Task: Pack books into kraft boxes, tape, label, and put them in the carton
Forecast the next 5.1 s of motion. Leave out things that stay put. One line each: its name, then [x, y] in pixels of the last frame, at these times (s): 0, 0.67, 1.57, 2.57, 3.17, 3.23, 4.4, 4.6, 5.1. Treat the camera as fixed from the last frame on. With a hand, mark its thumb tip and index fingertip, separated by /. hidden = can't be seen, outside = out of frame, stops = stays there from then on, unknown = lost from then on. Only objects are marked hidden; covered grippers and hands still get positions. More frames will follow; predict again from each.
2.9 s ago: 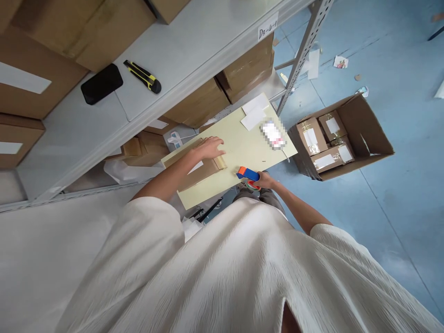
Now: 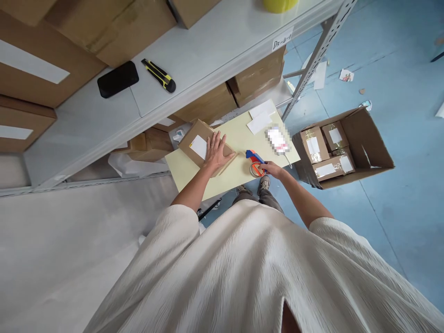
small kraft box: [206, 148] [209, 153] [209, 149] [215, 152] [207, 145] [208, 144] [205, 147] stops
orange and blue tape dispenser: [255, 163] hidden [256, 164] [252, 164] [253, 163] [254, 162] [242, 167] [242, 166] [244, 163]
left hand: [234, 152]/[225, 133] [227, 130]/[212, 122] [236, 143]/[227, 127] [231, 178]/[236, 157] [237, 153]/[228, 135] [237, 150]/[226, 134] [231, 141]/[216, 130] stops

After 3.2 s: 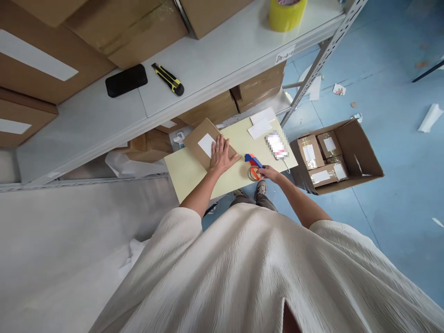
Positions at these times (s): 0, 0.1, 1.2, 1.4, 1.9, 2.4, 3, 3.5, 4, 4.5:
small kraft box: [210, 146] [210, 145] [207, 148] [208, 148] [207, 148] [206, 149] [205, 150] [203, 167] [203, 169] [207, 169]
orange and blue tape dispenser: [254, 166] [255, 165] [243, 170] [243, 168] [244, 166] [239, 172] [262, 148] [224, 67] [212, 61] [215, 54]
left hand: [238, 155]/[230, 138] [239, 153]/[229, 136] [234, 144]/[220, 132] stops
right hand: [255, 170]/[258, 169] [255, 171]/[258, 170] [246, 175]/[249, 174] [245, 172]/[247, 171] [247, 171]/[248, 168] [247, 177]/[246, 172] [265, 146]/[270, 149] [233, 80]/[234, 63] [224, 67]/[219, 46] [222, 162]/[227, 152]

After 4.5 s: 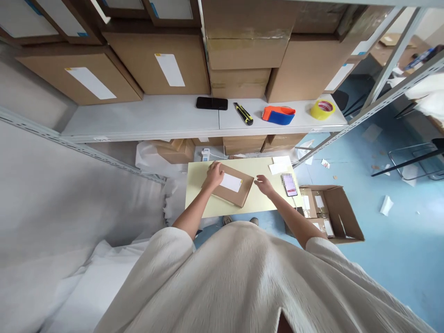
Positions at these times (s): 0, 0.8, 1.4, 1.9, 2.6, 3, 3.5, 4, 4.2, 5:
small kraft box: [230, 184] [233, 172] stops
white adhesive label: [278, 168] [278, 168] [278, 168] [278, 168] [277, 167] [276, 166] [280, 165] [271, 155] [272, 156] [278, 161]
left hand: [222, 171]/[222, 163] [214, 176]/[210, 169] [236, 183]/[235, 172] [244, 170]/[243, 165] [269, 182]/[270, 178] [271, 179]/[271, 175] [272, 164]/[272, 166] [278, 163]/[280, 161] stops
right hand: [252, 180]/[254, 174] [248, 175]/[256, 166] [250, 179]/[254, 173] [281, 174]/[281, 174] [282, 170]/[285, 167] [284, 165]/[285, 165] [287, 164]/[289, 163] [282, 159]/[280, 162] [284, 158]/[281, 162] [282, 164]/[281, 165]

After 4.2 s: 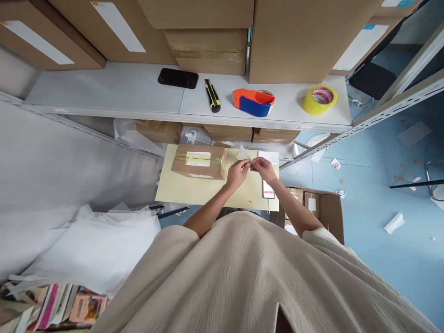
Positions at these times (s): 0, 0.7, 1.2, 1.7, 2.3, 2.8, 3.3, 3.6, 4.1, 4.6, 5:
white adhesive label: [243, 154] [250, 162] [246, 166] [225, 165] [167, 165] [130, 172] [128, 177] [106, 186] [136, 173] [176, 156] [197, 155]
left hand: [248, 164]/[252, 162] [247, 165]/[252, 164] [245, 166]/[250, 165] [223, 166]/[228, 165] [161, 170]/[164, 172] [97, 185]/[98, 187] [80, 200]/[84, 201] [94, 190]/[97, 192] [123, 170]/[128, 173] [171, 159]/[167, 157] [186, 157]/[182, 150]
right hand: [251, 161]/[253, 164] [249, 167]/[251, 168] [247, 168]/[248, 169] [222, 170]/[225, 170] [159, 174]/[167, 174] [139, 163]/[150, 166] [123, 175]/[129, 174] [110, 187]/[113, 182] [139, 171]/[140, 173] [179, 159]/[186, 161] [204, 160]/[209, 163]

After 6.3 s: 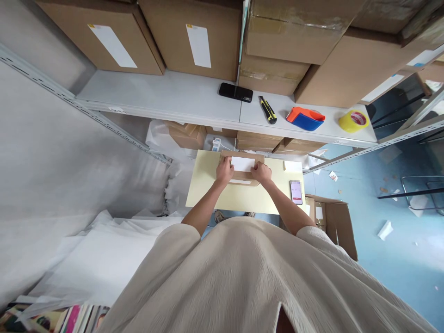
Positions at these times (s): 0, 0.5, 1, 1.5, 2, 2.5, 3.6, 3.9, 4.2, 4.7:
small kraft box: [242, 169] [242, 169] [242, 169] [239, 170] [249, 185] [340, 225] [379, 236] [357, 220] [344, 209] [334, 208]
white adhesive label: [243, 165] [241, 165] [240, 166] [241, 166] [251, 174] [341, 218] [378, 235] [356, 221] [344, 210] [333, 209]
left hand: [231, 166]/[233, 162] [236, 175]/[240, 163] [235, 176]/[233, 161] [222, 178]/[223, 170] [228, 183]/[229, 178] [306, 216]/[309, 210] [352, 225]/[354, 222] [337, 219]/[336, 217] [329, 214]/[327, 212] [321, 215]/[319, 214]
right hand: [254, 170]/[254, 169] [242, 175]/[243, 162] [244, 176]/[249, 163] [253, 180]/[257, 169] [265, 193]/[269, 182] [344, 250]/[352, 239] [384, 254]/[387, 255] [366, 237]/[367, 236] [354, 222]/[355, 219] [343, 217]/[344, 214]

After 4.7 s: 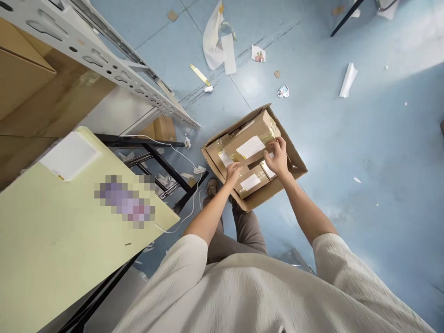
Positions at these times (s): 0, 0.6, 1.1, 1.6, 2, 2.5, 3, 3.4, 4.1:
small kraft box: [251, 143] [255, 137] [252, 132] stops
white adhesive label: [250, 147] [256, 138] [253, 133] stops
left hand: [242, 165]/[242, 162] [244, 163]/[245, 156] [234, 167]/[234, 161] [235, 170]/[236, 163] [240, 184]/[242, 175] [220, 217]/[224, 200] [193, 274]/[189, 253] outside/[116, 312] outside
right hand: [264, 152]/[266, 144] [255, 144]/[263, 137] [246, 144]/[254, 140] [253, 151]/[255, 150] [268, 178]/[267, 181] [264, 209]/[260, 208] [229, 239]/[226, 236] [157, 283]/[164, 274] outside

